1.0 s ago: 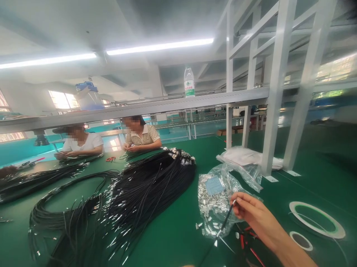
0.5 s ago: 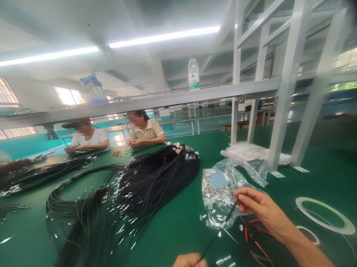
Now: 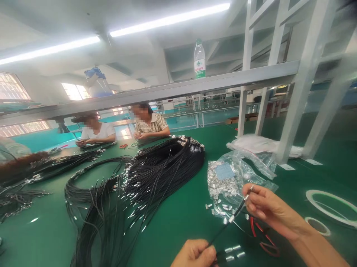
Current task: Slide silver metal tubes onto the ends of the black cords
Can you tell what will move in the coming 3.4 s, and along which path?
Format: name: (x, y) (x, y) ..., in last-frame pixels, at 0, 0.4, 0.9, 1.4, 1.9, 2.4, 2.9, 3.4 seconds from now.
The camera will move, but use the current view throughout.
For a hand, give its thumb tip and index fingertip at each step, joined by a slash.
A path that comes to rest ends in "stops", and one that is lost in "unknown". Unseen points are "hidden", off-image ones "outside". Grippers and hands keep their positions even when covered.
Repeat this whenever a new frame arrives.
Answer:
small bunch of black cords with silver tubes: (219, 237) (213, 242) (203, 231) outside hidden hidden hidden hidden
left hand: (218, 245)/(212, 266) (215, 246)/outside (194, 238)/(200, 251) outside/(152, 247) unknown
right hand: (247, 195)/(243, 196) (228, 216)/(223, 207) (235, 205)/(221, 191) unknown

